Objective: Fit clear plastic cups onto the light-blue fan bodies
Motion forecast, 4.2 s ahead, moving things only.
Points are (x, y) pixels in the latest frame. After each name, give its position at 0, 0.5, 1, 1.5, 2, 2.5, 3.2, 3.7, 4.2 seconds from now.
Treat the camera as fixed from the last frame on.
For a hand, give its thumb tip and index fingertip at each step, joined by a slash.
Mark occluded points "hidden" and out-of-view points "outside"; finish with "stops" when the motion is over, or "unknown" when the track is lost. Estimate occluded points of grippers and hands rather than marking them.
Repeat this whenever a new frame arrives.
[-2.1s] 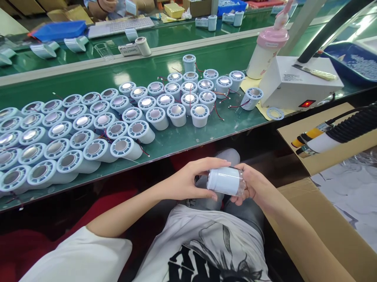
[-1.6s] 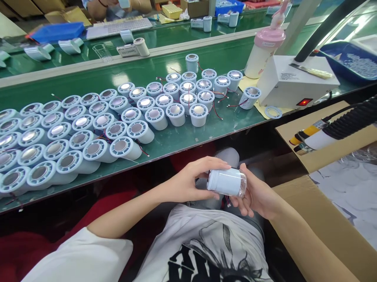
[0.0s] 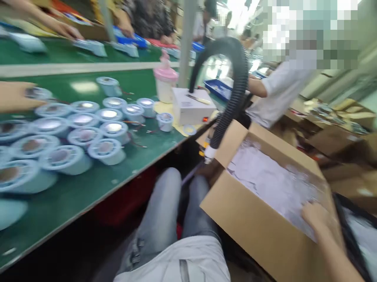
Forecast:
light-blue fan body: (85, 139) (91, 163) (106, 199) (132, 246) (156, 223) (154, 224) (153, 231) (152, 233) (146, 231)
clear plastic cup: hidden hidden hidden (119, 231) (118, 257) (115, 260) (116, 268) (120, 266) (114, 264)

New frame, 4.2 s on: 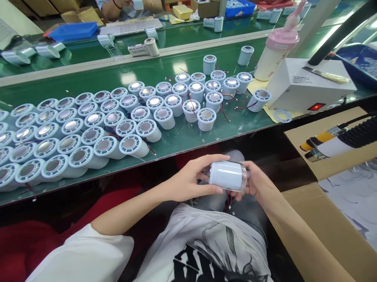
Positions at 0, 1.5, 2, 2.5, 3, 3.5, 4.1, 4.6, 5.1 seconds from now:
light-blue fan body: (226, 175) (188, 39) (184, 46) stops
clear plastic cup: (232, 177) (190, 40) (188, 49) stops
light-blue fan body: (206, 119) (206, 119) (203, 116) (198, 133) (208, 184) (217, 177) (219, 175) (223, 178) (225, 185)
clear plastic cup: hidden hidden hidden (371, 187) (231, 173) (229, 181) (229, 177) (231, 180) (233, 187)
left hand: (225, 196)/(231, 159) (191, 22)/(190, 47) (211, 129)/(199, 117) (205, 140)/(195, 125) (220, 158)/(217, 181) (226, 191)/(226, 167) (223, 191)/(225, 163) (226, 198)/(230, 163) (224, 209)/(235, 168)

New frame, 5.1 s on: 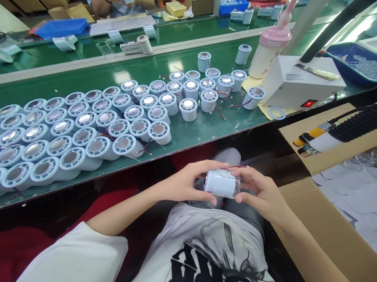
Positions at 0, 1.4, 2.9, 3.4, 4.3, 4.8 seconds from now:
light-blue fan body: (220, 183) (223, 182) hidden (202, 54) stops
clear plastic cup: (228, 185) (231, 184) hidden (202, 57) stops
light-blue fan body: (188, 109) (188, 109) (188, 109) (183, 109) (211, 176) (221, 174)
clear plastic cup: hidden hidden hidden hidden (229, 160) (230, 174)
right hand: (232, 196)/(230, 176) (233, 171)/(226, 187) unknown

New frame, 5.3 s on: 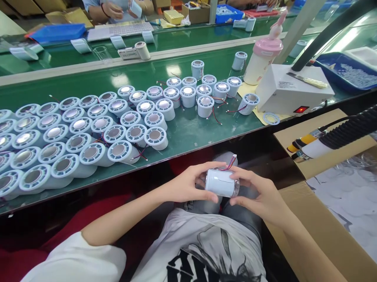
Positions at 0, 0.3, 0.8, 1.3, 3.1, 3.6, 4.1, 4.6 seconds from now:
light-blue fan body: (220, 183) (222, 185) (222, 185) (223, 187) hidden (187, 43) stops
clear plastic cup: (227, 184) (229, 187) (229, 187) (232, 189) hidden (187, 49) stops
light-blue fan body: (205, 106) (205, 106) (205, 106) (205, 106) (205, 106) (200, 105) (209, 146) (224, 181)
left hand: (221, 205)/(228, 166) (219, 210)/(230, 167) (217, 211)/(230, 169) (217, 211)/(232, 173) unknown
right hand: (229, 200)/(229, 179) (232, 197)/(231, 175) (237, 184)/(231, 176) (238, 169)/(227, 190) unknown

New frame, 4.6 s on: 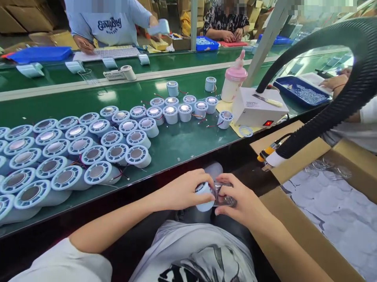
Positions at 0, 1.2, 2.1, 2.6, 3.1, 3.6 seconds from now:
light-blue fan body: (204, 197) (216, 195) (217, 198) (217, 201) (217, 200) (216, 206)
clear plastic cup: (224, 193) (221, 196) (222, 199) (223, 202) (221, 201) (221, 208)
left hand: (216, 199)/(214, 190) (215, 218)/(223, 179) (211, 222)/(224, 182) (210, 228)/(224, 188) (213, 227)/(220, 176) (214, 228)/(221, 185)
right hand: (217, 206)/(219, 204) (225, 213)/(225, 189) (230, 191)/(225, 192) (228, 182)/(219, 212) (223, 226)/(233, 192) (228, 221)/(227, 206)

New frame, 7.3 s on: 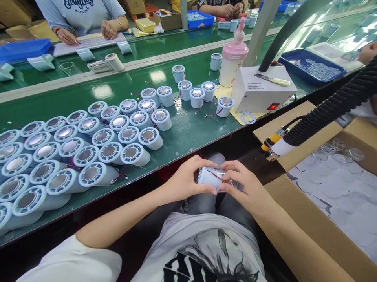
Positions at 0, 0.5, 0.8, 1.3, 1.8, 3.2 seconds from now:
light-blue fan body: (210, 180) (217, 184) (216, 188) (217, 190) stops
clear plastic cup: (223, 181) (224, 184) (224, 188) (226, 191) stops
left hand: (220, 195)/(218, 168) (219, 201)/(223, 169) (217, 204)/(222, 168) (216, 214)/(226, 173) (216, 217)/(227, 174) (217, 214)/(223, 165)
right hand: (220, 184)/(222, 188) (231, 179)/(235, 186) (228, 200)/(226, 185) (229, 202)/(228, 180) (232, 191)/(229, 180) (230, 212)/(230, 175)

